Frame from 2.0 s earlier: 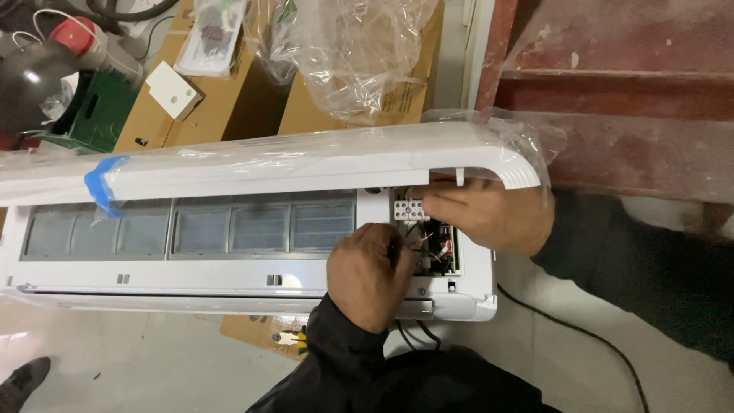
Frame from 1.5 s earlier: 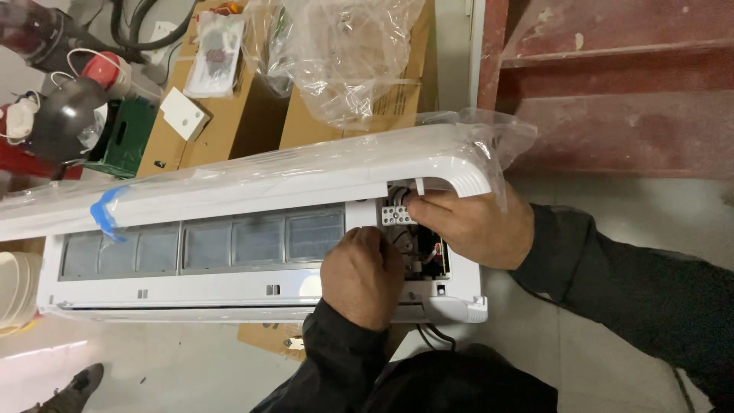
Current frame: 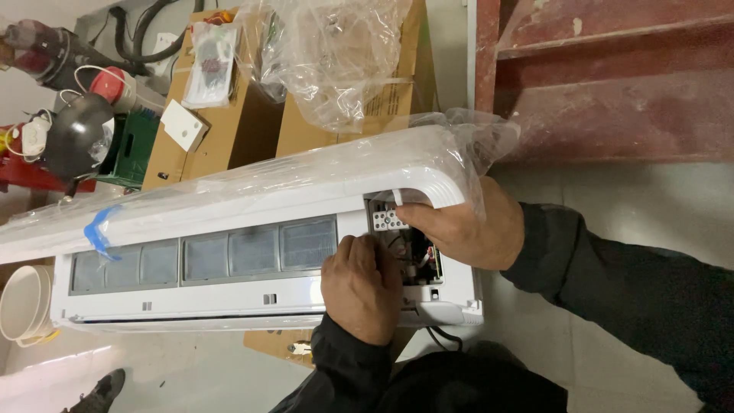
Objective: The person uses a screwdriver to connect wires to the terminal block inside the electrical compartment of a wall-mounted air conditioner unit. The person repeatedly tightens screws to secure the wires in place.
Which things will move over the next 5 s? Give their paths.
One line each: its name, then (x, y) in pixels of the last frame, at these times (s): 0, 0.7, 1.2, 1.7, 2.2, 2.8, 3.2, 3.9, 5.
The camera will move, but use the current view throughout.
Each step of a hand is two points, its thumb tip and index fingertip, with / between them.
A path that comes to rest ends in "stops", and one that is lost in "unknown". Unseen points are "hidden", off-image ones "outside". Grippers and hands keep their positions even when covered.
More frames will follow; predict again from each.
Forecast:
white air conditioner front cover: (252, 193) (251, 197) (250, 194) (254, 191) (259, 194) (266, 191) (263, 193) (206, 218) (222, 147)
black cable with wire ends: (396, 243) (396, 244) (397, 243) (401, 242) (408, 243) (404, 238) (407, 240) (430, 345) (435, 323)
left hand: (388, 257)/(379, 256) (389, 255)/(379, 255) (391, 252)/(383, 251) (392, 251)/(385, 247) (395, 251)/(388, 250) (392, 243)/(386, 232) (398, 242)/(392, 235) (420, 226)/(397, 189) (412, 232)/(404, 217)
right hand: (419, 220)/(401, 203) (405, 214)/(396, 192) (406, 215)/(397, 198) (417, 212)/(400, 200) (416, 219)/(402, 202) (470, 190)/(472, 180) (442, 289)/(452, 271) (250, 265)/(256, 241) (266, 220)/(258, 203)

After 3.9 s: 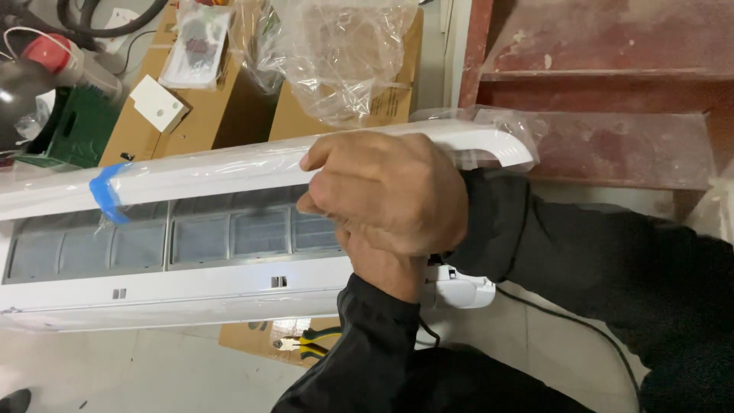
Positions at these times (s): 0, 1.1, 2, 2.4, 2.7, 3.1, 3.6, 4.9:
white air conditioner front cover: (255, 168) (274, 103) (267, 115) (263, 112) (268, 124) (265, 121) (263, 114) (249, 117)
black cable with wire ends: (429, 333) (437, 310) (435, 309) (434, 310) (433, 312) (432, 315) (431, 315) hidden
left hand: (422, 219)/(405, 182) (414, 224)/(409, 209) (413, 227)/(408, 209) (413, 223)/(406, 203) (409, 228)/(402, 208) (409, 225)/(405, 209) (412, 225)/(405, 223) (414, 227)/(407, 219)
right hand: (307, 214)/(324, 187) (317, 177)/(318, 156) (396, 208)/(402, 164) (388, 207)/(395, 171) (406, 207)/(374, 179) (393, 222)/(372, 178) (393, 211)/(402, 153) (393, 209)/(372, 170)

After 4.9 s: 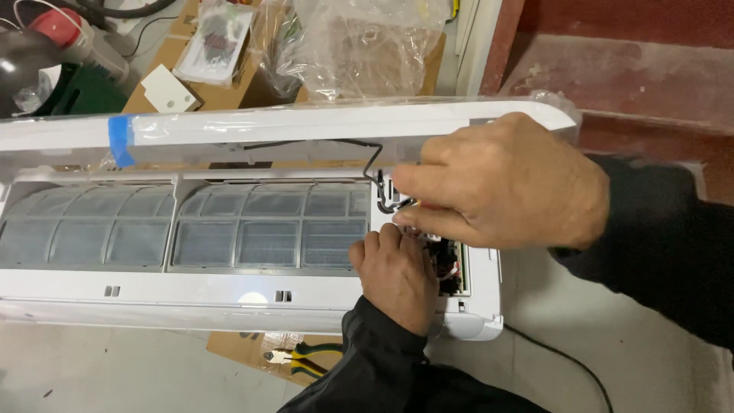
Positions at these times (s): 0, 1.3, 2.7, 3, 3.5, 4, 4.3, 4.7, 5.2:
white air conditioner front cover: (275, 124) (261, 125) (258, 133) (259, 124) (259, 128) (260, 125) (260, 131) stops
right hand: (420, 235)/(402, 192) (411, 242)/(393, 155) (419, 238)/(420, 212) (405, 222)/(425, 180) (406, 227)/(440, 187) (414, 220)/(437, 187) (418, 236)/(411, 198) (424, 232)/(422, 203) (424, 233)/(407, 186)

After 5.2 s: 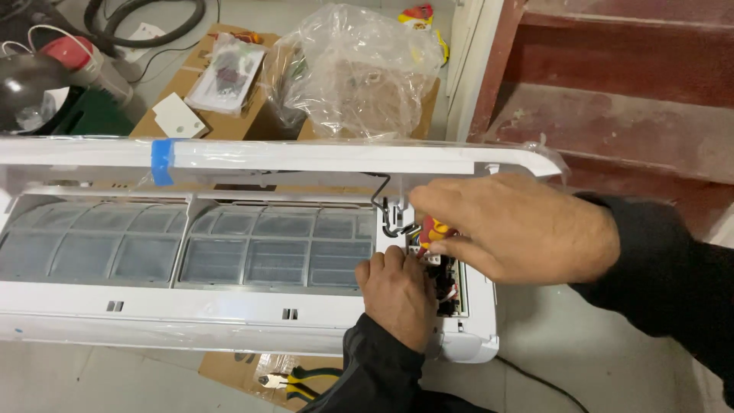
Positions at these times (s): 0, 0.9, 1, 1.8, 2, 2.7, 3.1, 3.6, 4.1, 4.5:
red and yellow screwdriver: (432, 233) (725, 304) (716, 321) (463, 273) (450, 271) (463, 314) (545, 291) (542, 303) (538, 313) hidden
white air conditioner front cover: (278, 157) (268, 187) stops
black cable with wire ends: hidden (440, 281) (442, 283) (432, 273) (429, 268) (440, 281) (451, 275) stops
left hand: (426, 277)/(420, 269) (437, 292)/(433, 277) (440, 306)/(437, 279) (429, 281)/(433, 274) (426, 279)/(431, 274) (434, 285)/(440, 274) (441, 283)/(443, 278) stops
right hand: (437, 257)/(422, 213) (701, 290)/outside (697, 293)/outside (462, 282)/(439, 259) (453, 279)/(435, 256) (451, 317)/(443, 287) (506, 287)/(516, 268) (465, 284)/(466, 279) (482, 275)/(479, 242) (471, 292)/(469, 284)

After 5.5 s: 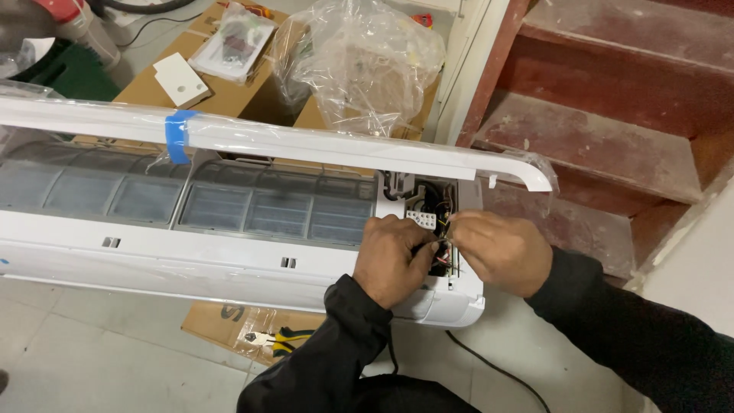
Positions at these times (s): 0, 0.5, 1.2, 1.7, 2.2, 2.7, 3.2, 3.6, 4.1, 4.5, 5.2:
red and yellow screwdriver: hidden hidden (461, 220) (450, 209) (477, 238) (451, 173) (460, 163) (457, 174) (454, 170) (447, 176) (454, 176)
white air conditioner front cover: (275, 139) (275, 139) (275, 139) (275, 139) (275, 139) (288, 92) (293, 92) (293, 99) (295, 91) (291, 100) (289, 98)
black cable with wire ends: (443, 237) (429, 233) (430, 231) (423, 232) (423, 235) (426, 234) (424, 235) stops
left hand: (432, 246)/(431, 245) (426, 248)/(422, 244) (425, 243)/(422, 238) (426, 244)/(421, 239) (438, 242)/(425, 232) (432, 247)/(424, 234) (430, 249)/(420, 237) stops
right hand: (458, 240)/(457, 239) (448, 222)/(437, 209) (446, 236)/(438, 212) (437, 226)/(431, 205) (437, 242)/(450, 234) (415, 134)/(413, 140) (443, 117)/(437, 127) (431, 134)/(439, 154) (423, 147)/(438, 135) (438, 186)/(452, 149) (443, 173)/(466, 144)

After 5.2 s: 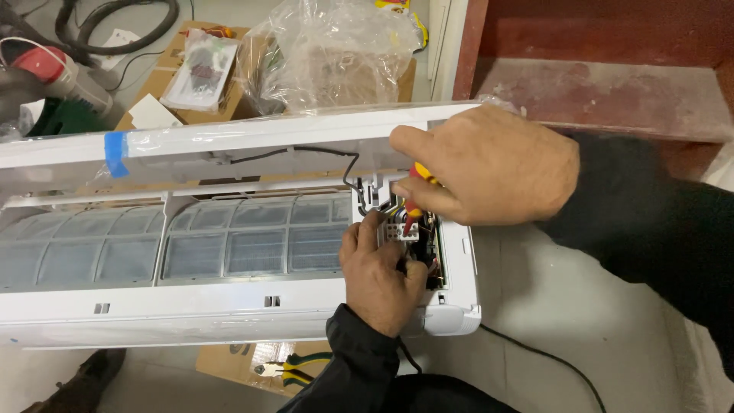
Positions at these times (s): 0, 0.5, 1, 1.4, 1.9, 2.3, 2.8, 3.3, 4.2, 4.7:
left hand: (413, 265)/(401, 252) (411, 266)/(401, 254) (408, 263)/(399, 252) (409, 257)/(396, 246) (411, 260)/(398, 245) (409, 262)/(399, 244) (406, 257)/(395, 243) (407, 253)/(395, 239) (407, 251)/(398, 238) (408, 256)/(396, 243)
right hand: (404, 189)/(425, 152) (430, 209)/(419, 157) (414, 205)/(416, 153) (417, 199)/(416, 154) (421, 198)/(411, 147) (402, 189)/(409, 137) (402, 188)/(412, 142) (404, 189)/(415, 145) (410, 193)/(401, 143) (409, 193)/(403, 148)

